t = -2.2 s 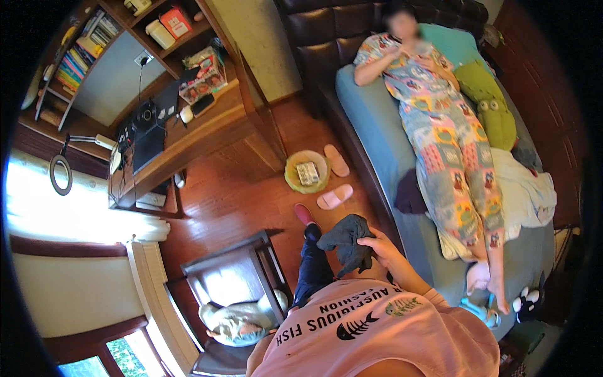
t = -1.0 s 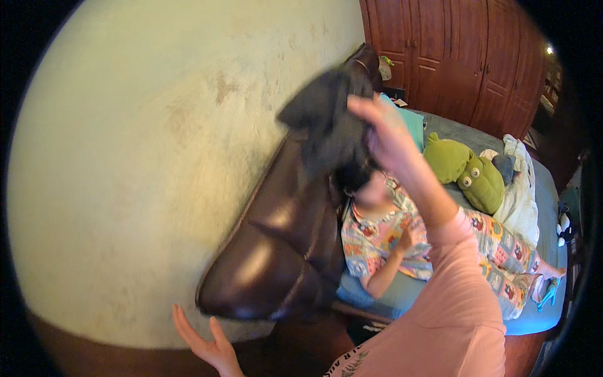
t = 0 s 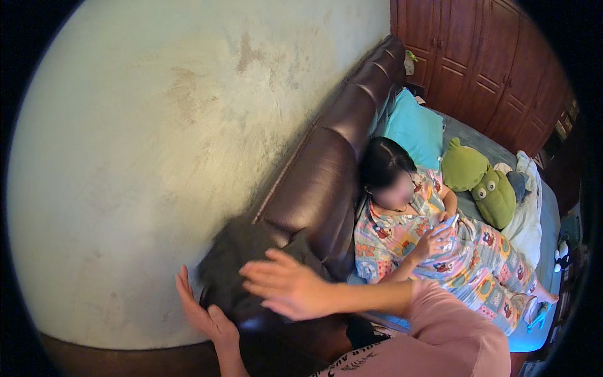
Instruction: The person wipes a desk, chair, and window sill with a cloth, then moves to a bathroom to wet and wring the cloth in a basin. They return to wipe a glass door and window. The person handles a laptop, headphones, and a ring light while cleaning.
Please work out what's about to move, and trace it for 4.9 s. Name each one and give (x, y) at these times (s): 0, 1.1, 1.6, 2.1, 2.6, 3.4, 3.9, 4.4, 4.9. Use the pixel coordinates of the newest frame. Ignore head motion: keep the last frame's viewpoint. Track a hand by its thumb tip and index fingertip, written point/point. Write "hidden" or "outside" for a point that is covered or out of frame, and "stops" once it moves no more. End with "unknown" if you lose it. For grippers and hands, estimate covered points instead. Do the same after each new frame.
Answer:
dark grey cloth: (240, 264) (208, 274) (343, 352) (403, 369) (430, 373) (413, 370) (427, 371) (426, 369) outside
blue and white printed packet: (365, 369) (365, 369) (365, 369) (365, 369) (366, 365) (403, 367) (418, 366) (421, 367) outside
silver foil wrapper: hidden hidden hidden hidden hidden (363, 366) (363, 362) (363, 373) outside
left hand: (207, 301)/(177, 274) (244, 374)/(212, 365) outside outside (365, 362)/(360, 365) outside/(375, 372) (370, 366)/(356, 363) (362, 376)/(360, 374) outside
right hand: (268, 305)/(251, 288) (225, 277)/(215, 265) (210, 289)/(196, 271) (305, 331)/(294, 323) (432, 370)/(433, 370) (411, 366)/(410, 364) (427, 366)/(426, 365) (427, 366)/(429, 364) outside

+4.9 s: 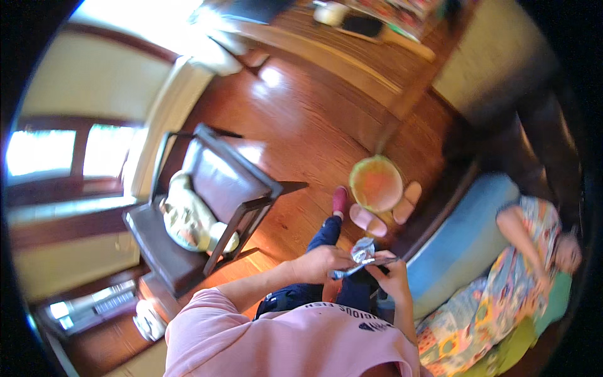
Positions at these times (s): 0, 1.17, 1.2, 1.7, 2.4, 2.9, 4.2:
dark grey cloth: (379, 268) (177, 286) (178, 286) (153, 318) (141, 294) (135, 316) (157, 346)
blue and white printed packet: (358, 267) (184, 375) (185, 375) outside (161, 351) (145, 337) (173, 362)
silver foil wrapper: (363, 250) (187, 361) (188, 362) (208, 367) (160, 341) (144, 330) (170, 356)
left hand: (332, 276)/(354, 266) (196, 370)/(198, 371) (197, 371)/(199, 373) outside (165, 349)/(168, 351) (149, 336)/(151, 338) (171, 360)/(175, 361)
right hand: (368, 268)/(369, 261) (167, 278)/(169, 280) (166, 277)/(169, 279) (147, 317)/(151, 316) (136, 291)/(138, 291) (132, 316)/(134, 315) (160, 349)/(162, 349)

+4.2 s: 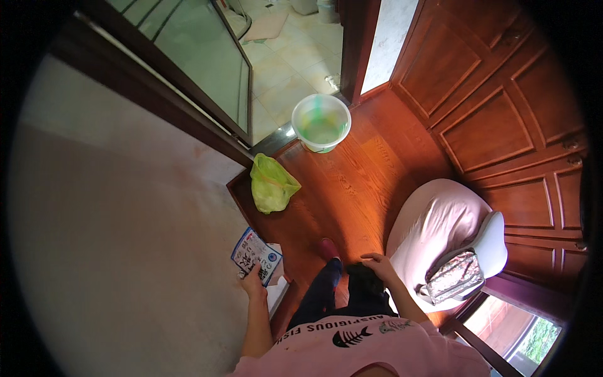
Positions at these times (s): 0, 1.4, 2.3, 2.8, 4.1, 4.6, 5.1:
dark grey cloth: (364, 279) (279, 212) (325, 130) (327, 137) (314, 140) (313, 129) (317, 125)
blue and white printed packet: (255, 256) (263, 202) (238, 203) stops
yellow-green plastic bag: (271, 184) (265, 185) (248, 194) (247, 199) stops
left hand: (257, 264)/(247, 260) (253, 209)/(253, 202) (243, 213)/(240, 211) (320, 146)/(317, 142) (308, 137)/(311, 145) (308, 131)/(318, 134) (309, 124)/(322, 126)
right hand: (363, 263)/(362, 257) (273, 214)/(272, 209) (330, 137)/(335, 132) (322, 150)/(318, 142) (323, 137)/(325, 136) (319, 123)/(321, 123) (317, 116)/(312, 120)

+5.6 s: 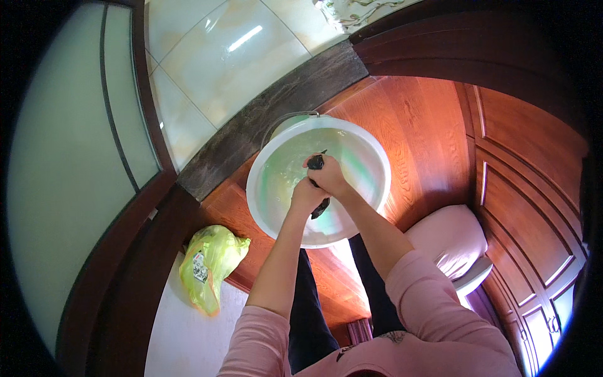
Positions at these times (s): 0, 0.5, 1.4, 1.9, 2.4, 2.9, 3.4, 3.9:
dark grey cloth: (318, 184) (319, 209) (325, 196) (334, 314) (352, 316) (368, 293) outside hidden
left hand: (330, 192)/(320, 187) (304, 206)/(332, 200) (335, 203)/(321, 200) (347, 294)/(358, 296) (369, 328)/(356, 320) (371, 309)/(364, 289) (375, 376)/(357, 339) unknown
right hand: (308, 172)/(308, 164) (340, 173)/(301, 161) (319, 178)/(316, 173) (349, 298)/(314, 301) (366, 315)/(364, 305) (381, 295)/(376, 283) (411, 366)/outside unknown

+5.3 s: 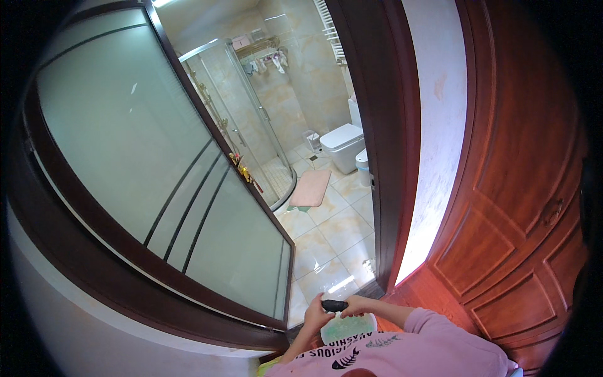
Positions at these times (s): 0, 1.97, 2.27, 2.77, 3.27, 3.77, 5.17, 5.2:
dark grey cloth: (334, 305) (320, 318) (316, 330) (301, 259) (313, 304) hidden (305, 312) (306, 312)
left hand: (332, 312)/(321, 295) (330, 320)/(319, 318) (313, 324)/(323, 326) (293, 292)/(308, 283) (319, 307)/(319, 315) (342, 302)/(335, 300) (321, 302)/(323, 312) (324, 301)/(325, 312)
right hand: (343, 319)/(348, 316) (330, 316)/(312, 311) (325, 312)/(314, 311) (315, 229)/(272, 245) (278, 312)/(278, 316) (299, 307)/(300, 308) (278, 293)/(275, 298) (278, 300)/(276, 302)

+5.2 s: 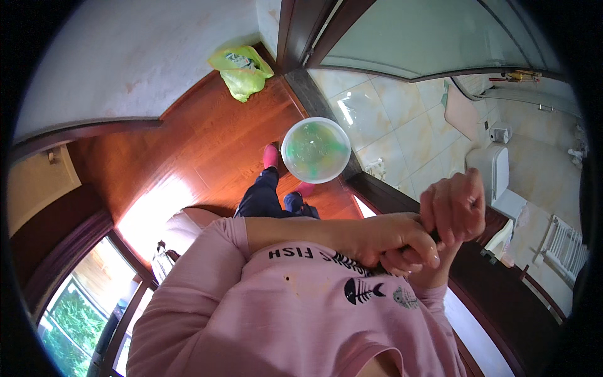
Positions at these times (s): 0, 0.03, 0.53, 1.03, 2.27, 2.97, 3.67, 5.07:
dark grey cloth: (429, 238) (426, 234) (390, 196) (371, 175) hidden (115, 197) (72, 244) (95, 304)
left hand: (434, 259)/(417, 255) (431, 257)/(415, 252) (399, 212)/(385, 208) (389, 184)/(383, 189) (245, 203)/(240, 192) (115, 229)/(107, 225) (71, 253)/(75, 246) (99, 300)/(99, 299)
right hand: (475, 215)/(468, 203) (463, 207)/(459, 197) (387, 146)/(386, 151) (366, 140)/(368, 144) (340, 116)/(344, 111) (105, 188)/(117, 188) (67, 234)/(68, 234) (85, 297)/(86, 301)

